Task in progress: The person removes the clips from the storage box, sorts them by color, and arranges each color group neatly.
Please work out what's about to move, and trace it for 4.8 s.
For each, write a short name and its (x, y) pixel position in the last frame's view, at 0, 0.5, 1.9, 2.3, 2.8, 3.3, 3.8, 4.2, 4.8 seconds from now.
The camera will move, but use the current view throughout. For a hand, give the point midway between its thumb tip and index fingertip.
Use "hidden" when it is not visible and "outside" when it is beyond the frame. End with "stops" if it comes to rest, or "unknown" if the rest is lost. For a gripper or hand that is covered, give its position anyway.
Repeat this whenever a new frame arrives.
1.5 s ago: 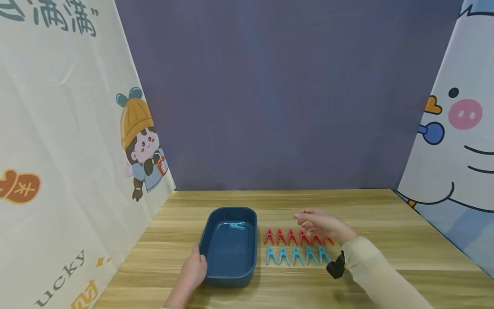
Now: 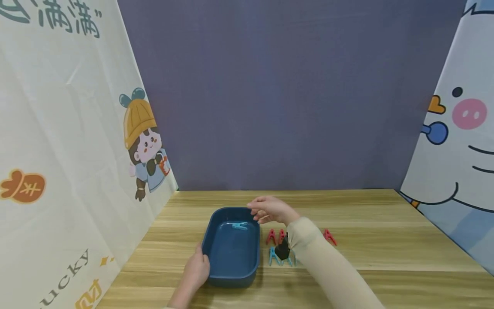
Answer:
light blue clothespin: (239, 226) (239, 226) (239, 226) (239, 226) (239, 227) (230, 231) (227, 227) (228, 222) (230, 215)
right hand: (250, 208) (235, 209) (234, 220) (235, 222) (242, 224) (233, 226) (230, 228) (230, 225) (228, 215)

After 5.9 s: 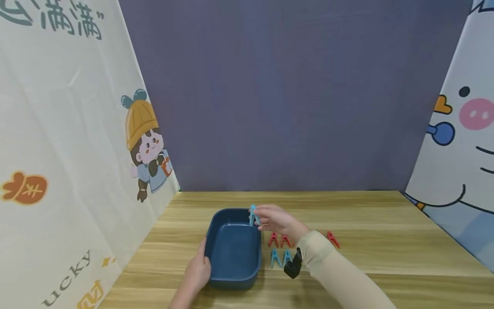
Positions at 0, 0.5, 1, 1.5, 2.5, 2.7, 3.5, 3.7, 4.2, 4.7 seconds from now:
light blue clothespin: (253, 215) (269, 215) (277, 216) (284, 216) (296, 218) (298, 218) (306, 220) (309, 220) (318, 223) (325, 227)
right hand: (254, 213) (271, 212) (280, 213) (287, 212) (298, 216) (300, 216) (309, 217) (312, 218) (321, 220) (328, 224)

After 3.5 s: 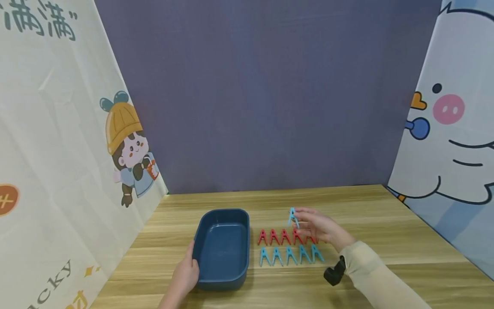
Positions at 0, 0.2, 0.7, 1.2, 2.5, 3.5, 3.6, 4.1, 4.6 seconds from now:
light blue clothespin: (293, 217) (296, 217) (304, 220) (311, 223) (322, 228) (330, 234) (330, 235) (331, 243) (331, 248)
right hand: (296, 214) (299, 215) (307, 217) (314, 220) (328, 226) (335, 232) (336, 233) (335, 240) (334, 248)

